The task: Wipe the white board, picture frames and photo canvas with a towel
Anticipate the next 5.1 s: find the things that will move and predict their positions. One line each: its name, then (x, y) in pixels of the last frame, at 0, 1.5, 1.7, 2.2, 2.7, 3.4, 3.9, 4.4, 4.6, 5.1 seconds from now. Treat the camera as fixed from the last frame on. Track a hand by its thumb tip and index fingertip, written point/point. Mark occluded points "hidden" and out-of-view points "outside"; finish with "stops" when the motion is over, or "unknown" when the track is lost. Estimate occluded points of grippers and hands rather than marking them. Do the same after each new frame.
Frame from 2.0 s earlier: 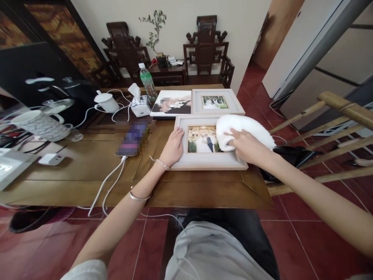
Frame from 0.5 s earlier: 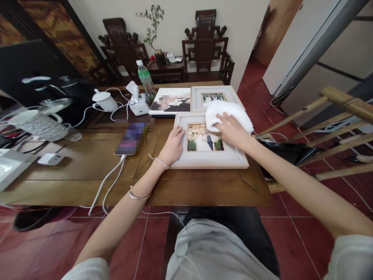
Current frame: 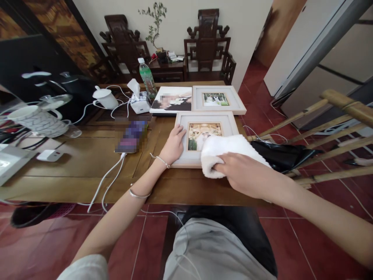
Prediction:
white fluffy towel: (230, 155) (225, 115) (225, 131) (219, 142) (221, 128) (215, 119) (209, 147) (208, 153) (211, 152) (215, 152)
left hand: (179, 141)/(188, 131) (182, 138)/(188, 129) (183, 137)/(188, 129) (184, 137)/(189, 129) (184, 137)/(186, 128) (182, 137)/(187, 129) (181, 130)/(184, 125) (179, 138)/(185, 127) stops
right hand: (228, 168)/(217, 171) (220, 129)/(210, 126) (221, 144)/(209, 144) (216, 155)/(201, 153) (213, 139)/(203, 138) (211, 133)/(198, 129) (205, 160)/(193, 163) (196, 171)/(190, 170) (203, 168)/(195, 168) (204, 168)/(197, 168)

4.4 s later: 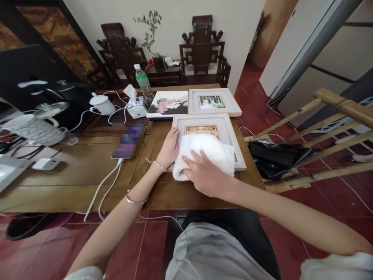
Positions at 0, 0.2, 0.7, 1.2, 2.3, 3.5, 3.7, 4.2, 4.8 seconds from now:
white fluffy towel: (205, 156) (208, 155) (212, 154) (248, 156) (208, 110) (243, 159) (226, 126) (232, 142) (222, 116)
right hand: (193, 174)/(187, 174) (200, 171)/(192, 172) (201, 171)/(194, 171) (245, 173)/(228, 170) (204, 127)/(195, 126) (244, 167)/(231, 172) (224, 137)/(213, 137) (227, 151)/(217, 154) (217, 127)/(208, 124)

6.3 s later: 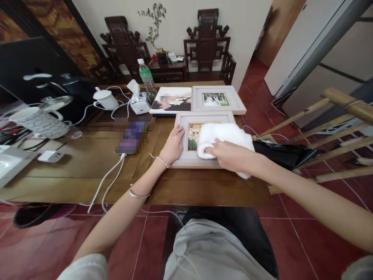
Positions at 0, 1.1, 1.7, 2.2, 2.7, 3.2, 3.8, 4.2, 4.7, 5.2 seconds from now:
white fluffy towel: (226, 143) (222, 146) (213, 114) (216, 156) (206, 132) (203, 141) (204, 140) (198, 112) (216, 112) (254, 137)
left hand: (179, 140)/(186, 130) (179, 141)/(188, 130) (179, 142)/(187, 131) (179, 140)/(187, 130) (182, 138)/(187, 128) (179, 128)/(183, 119) (179, 129)/(185, 123) (184, 136)/(183, 121) (177, 142)/(190, 137) (179, 142)/(190, 135)
right hand: (221, 154)/(208, 154) (220, 156)/(207, 158) (209, 128)/(196, 123) (210, 168)/(201, 173) (202, 143)/(189, 142) (195, 156)/(185, 156) (188, 154)/(183, 153) (194, 123)/(184, 124) (207, 123)/(201, 124) (246, 151)/(236, 153)

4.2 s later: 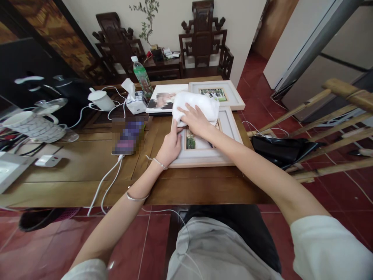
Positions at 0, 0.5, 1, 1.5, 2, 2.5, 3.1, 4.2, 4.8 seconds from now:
white fluffy towel: (196, 109) (214, 109) (254, 133) (243, 116) (250, 148) (217, 134) (222, 123) (219, 130) (224, 116)
left hand: (182, 135)/(180, 119) (176, 141)/(189, 135) (177, 141)/(188, 133) (180, 140)/(186, 129) (179, 141)/(187, 129) (180, 138)/(186, 129) (178, 139)/(186, 129) stops
right hand: (191, 121)/(182, 122) (205, 120)/(200, 122) (246, 147)/(236, 149) (238, 127)/(228, 128) (236, 164)/(226, 164) (219, 147)/(202, 148) (216, 135)/(210, 135) (217, 144)/(203, 144) (220, 129)/(207, 123)

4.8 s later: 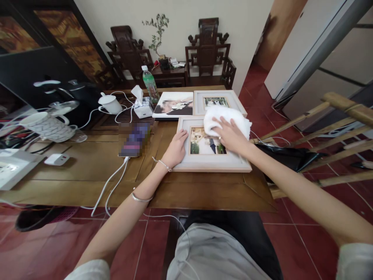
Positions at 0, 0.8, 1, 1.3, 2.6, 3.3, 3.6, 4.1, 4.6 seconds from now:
white fluffy towel: (227, 123) (221, 158) (226, 125) (212, 121) (202, 139) (234, 127) (217, 140) (246, 146) (237, 135)
left hand: (181, 145)/(190, 134) (182, 145)/(190, 134) (182, 145)/(191, 134) (183, 144)/(191, 133) (175, 135)/(181, 119) (190, 142)/(192, 134) (188, 138)/(190, 131) (188, 142)/(191, 136) (184, 140)/(178, 128)
right hand: (222, 136)/(210, 129) (223, 175)/(204, 174) (219, 139)/(208, 134) (206, 136)/(194, 132) (195, 154)/(183, 154) (230, 140)/(218, 136) (215, 156)/(202, 155) (255, 165)/(238, 165) (242, 154)/(226, 152)

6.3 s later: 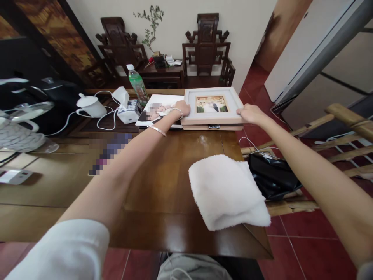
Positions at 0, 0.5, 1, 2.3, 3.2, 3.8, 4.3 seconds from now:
photo canvas with couple portrait: (162, 110) (162, 110) (162, 110) (164, 110) (161, 107) (159, 105) (131, 92)

